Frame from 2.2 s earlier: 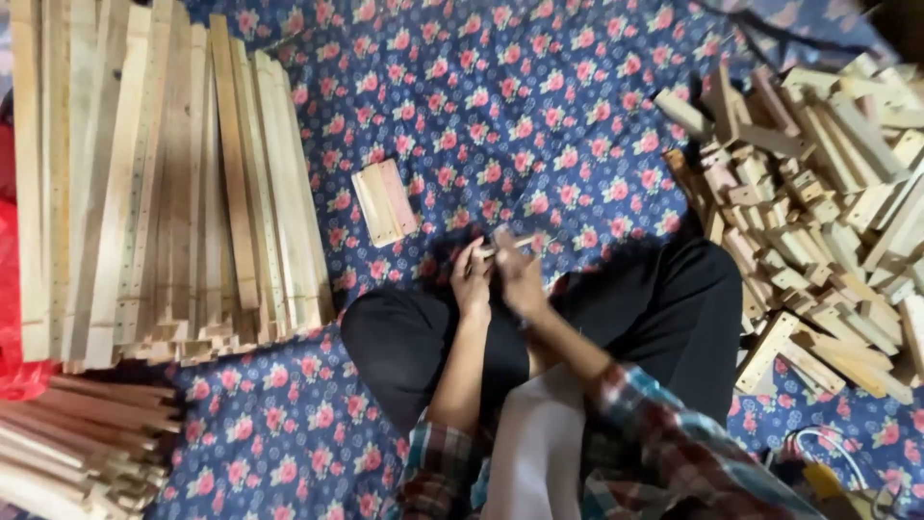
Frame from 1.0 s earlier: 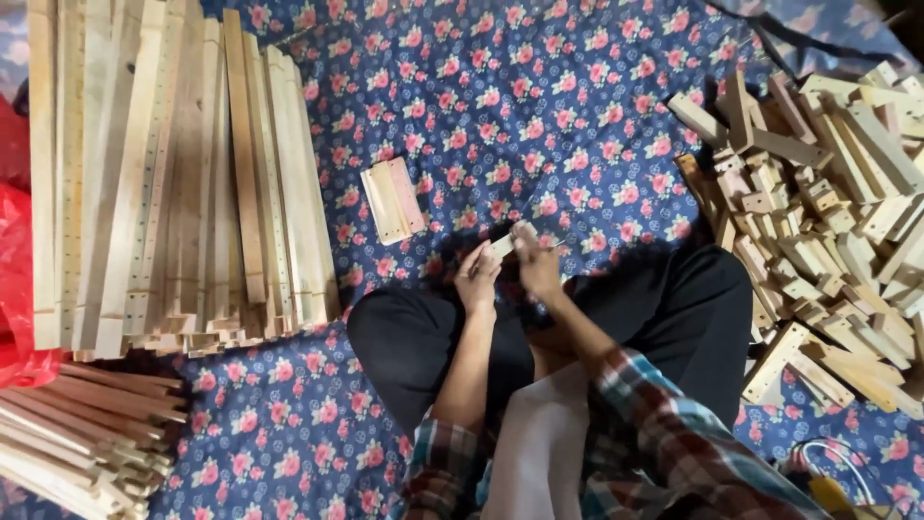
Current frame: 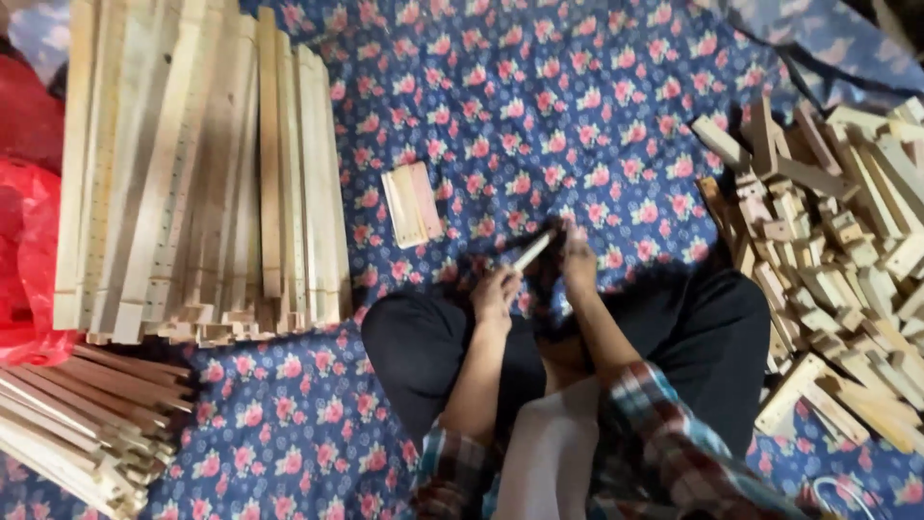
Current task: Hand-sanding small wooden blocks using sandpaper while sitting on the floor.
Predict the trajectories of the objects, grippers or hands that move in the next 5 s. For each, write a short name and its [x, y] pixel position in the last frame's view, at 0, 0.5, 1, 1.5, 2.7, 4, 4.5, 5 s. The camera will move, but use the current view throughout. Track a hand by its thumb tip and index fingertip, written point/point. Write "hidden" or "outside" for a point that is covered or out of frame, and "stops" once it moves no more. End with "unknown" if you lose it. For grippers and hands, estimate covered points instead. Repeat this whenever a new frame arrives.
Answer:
grey sandpaper sheet: [573, 234] [471, 230] [423, 229] [658, 253] [871, 369] [517, 275] [515, 277] [509, 274]
small pale wooden block: [530, 253] [443, 224] [407, 213] [395, 212] stops
small tan wooden block: [790, 393] [790, 393] [790, 393] [790, 393] [806, 407] [501, 275] [499, 277] [490, 276]
left hand: [509, 266]/[505, 268] [460, 256]/[448, 255] [417, 241]/[411, 242] [549, 277]/[550, 269] [797, 422]/[811, 383] [496, 263]/[500, 268] stops
right hand: [571, 230]/[569, 238] [459, 248]/[473, 237] [412, 237]/[429, 224] [633, 253]/[647, 243] [837, 343]/[822, 340] [520, 277]/[517, 280] [513, 278]/[509, 274] [500, 279]/[499, 278]

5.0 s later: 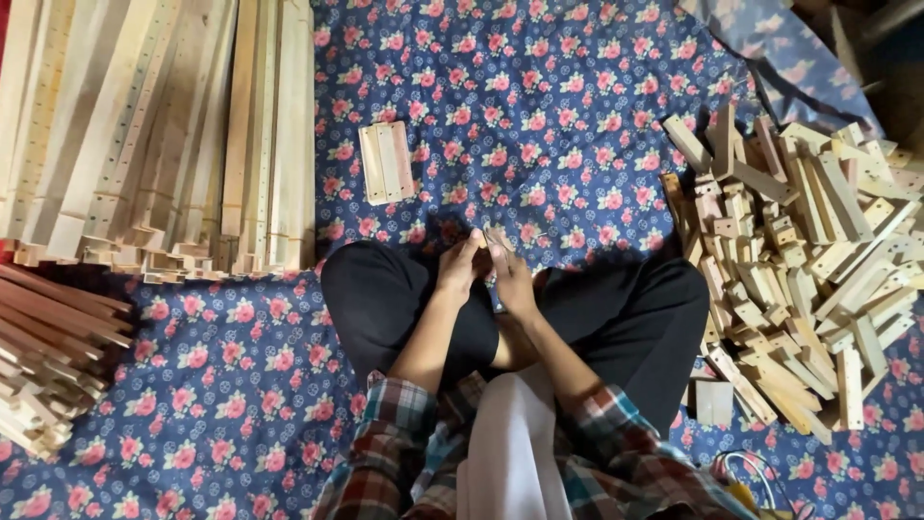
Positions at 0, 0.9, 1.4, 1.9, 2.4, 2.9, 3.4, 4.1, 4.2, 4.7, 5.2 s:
grey sandpaper sheet: [497, 238] [494, 239] [502, 241] [514, 250] [496, 240] [502, 243] [538, 246] [532, 237] [515, 237] [529, 239] [494, 232]
small tan wooden block: [478, 238] [477, 238] [482, 238] [485, 235] [479, 236] [484, 240] [497, 242] [503, 239] [497, 241] [501, 240] [508, 238]
right hand: [489, 240]/[486, 241] [486, 245]/[479, 236] [502, 247]/[496, 237] [511, 250]/[511, 250] [492, 242]/[475, 263] [499, 242]/[494, 232] [545, 242]/[546, 243] [516, 246]/[513, 228] [506, 243]/[503, 225] [519, 243]/[515, 226] [494, 252]/[486, 229]

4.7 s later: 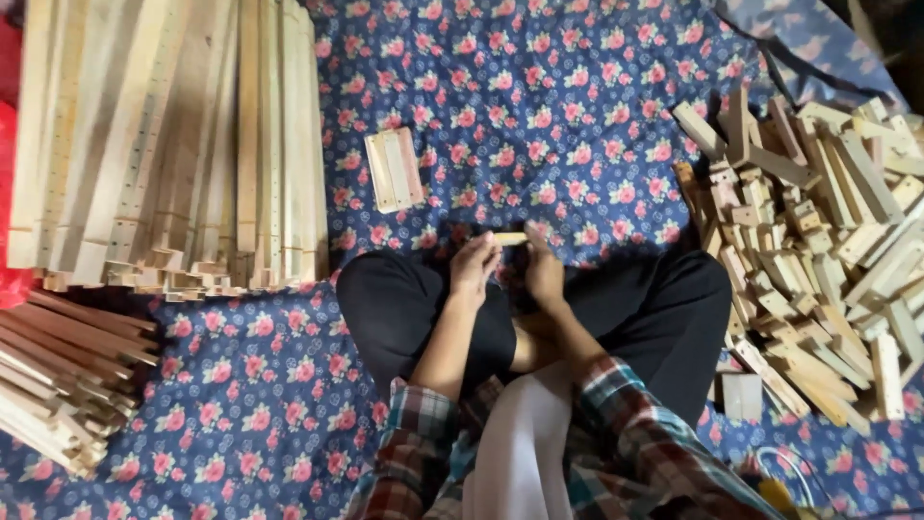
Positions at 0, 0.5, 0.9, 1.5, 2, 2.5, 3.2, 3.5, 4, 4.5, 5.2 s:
grey sandpaper sheet: [536, 235] [499, 231] [523, 237] [511, 243] [530, 236] [520, 241] [525, 235] [509, 237] [525, 237] [532, 235] [522, 244]
right hand: [525, 240]/[520, 223] [499, 252]/[491, 229] [518, 243]/[509, 224] [504, 251]/[501, 232] [515, 241]/[513, 258] [516, 253]/[508, 232] [520, 244]/[518, 225] [507, 252]/[501, 233] [522, 237]/[517, 236] [530, 241]/[522, 233] [515, 244]/[510, 232]

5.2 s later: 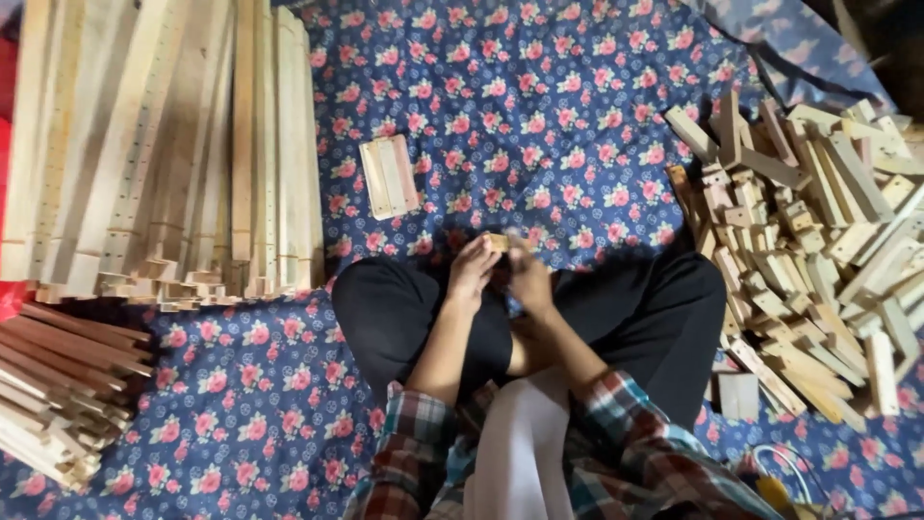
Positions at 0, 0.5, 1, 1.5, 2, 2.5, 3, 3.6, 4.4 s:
right hand: [510, 247]/[506, 236] [522, 245]/[515, 238] [507, 250]/[502, 252] [504, 256]/[505, 261] [531, 251]/[528, 245] [502, 242]/[498, 233] [531, 247]/[525, 237] [526, 248]/[518, 246] [513, 258]/[507, 255]

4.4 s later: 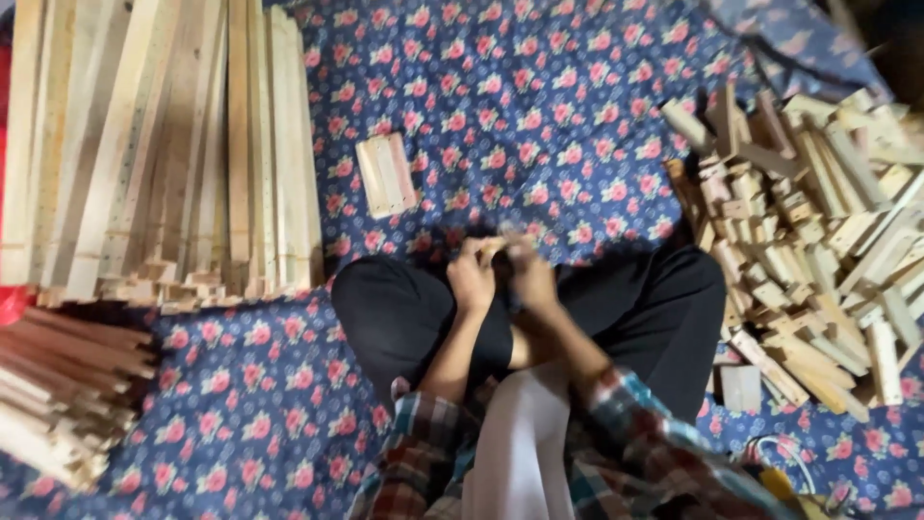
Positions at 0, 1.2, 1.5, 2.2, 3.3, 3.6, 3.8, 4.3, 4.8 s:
grey sandpaper sheet: [515, 243] [540, 236] [524, 234] [534, 198] [528, 237] [521, 240] [566, 216] [517, 235] [522, 243]
small tan wooden block: [494, 244] [509, 251] [510, 235] [514, 242] [496, 240] [504, 234] [510, 234] [503, 251] [503, 247]
left hand: [489, 255]/[487, 247] [493, 250]/[487, 252] [508, 264]/[496, 244] [513, 270]/[503, 243] [494, 262]/[493, 253] [499, 249]/[498, 250] [514, 262]/[501, 252] [490, 249]/[494, 245] [492, 243]/[492, 243]
right hand: [511, 256]/[505, 252] [530, 242]/[527, 233] [521, 251]/[517, 235] [530, 221]/[532, 196] [544, 220]/[559, 222] [530, 236]/[541, 235] [569, 213]/[581, 215] [526, 251]/[517, 223] [520, 261]/[513, 234]

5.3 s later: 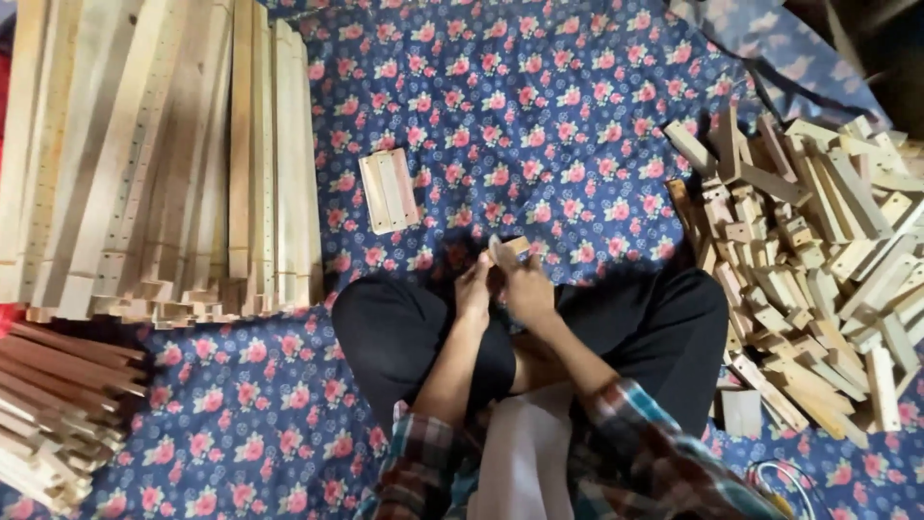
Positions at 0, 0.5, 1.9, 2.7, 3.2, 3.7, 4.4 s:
grey sandpaper sheet: [502, 254] [502, 253] [545, 276] [427, 197] [499, 209] [828, 298] [792, 393]
small tan wooden block: [511, 248] [510, 247] [406, 191] [412, 184] [402, 174] stops
left hand: [488, 252]/[489, 255] [487, 255]/[488, 256] [399, 207]/[410, 204] [400, 223]/[397, 217] [424, 226]/[426, 229] [722, 284]/[726, 280] [732, 375]/[724, 370]
right hand: [509, 279]/[504, 241] [512, 279]/[508, 247] [545, 271]/[556, 263] [422, 205]/[422, 188] [508, 206]/[507, 205] [819, 292]/[831, 299] [798, 386]/[806, 396]

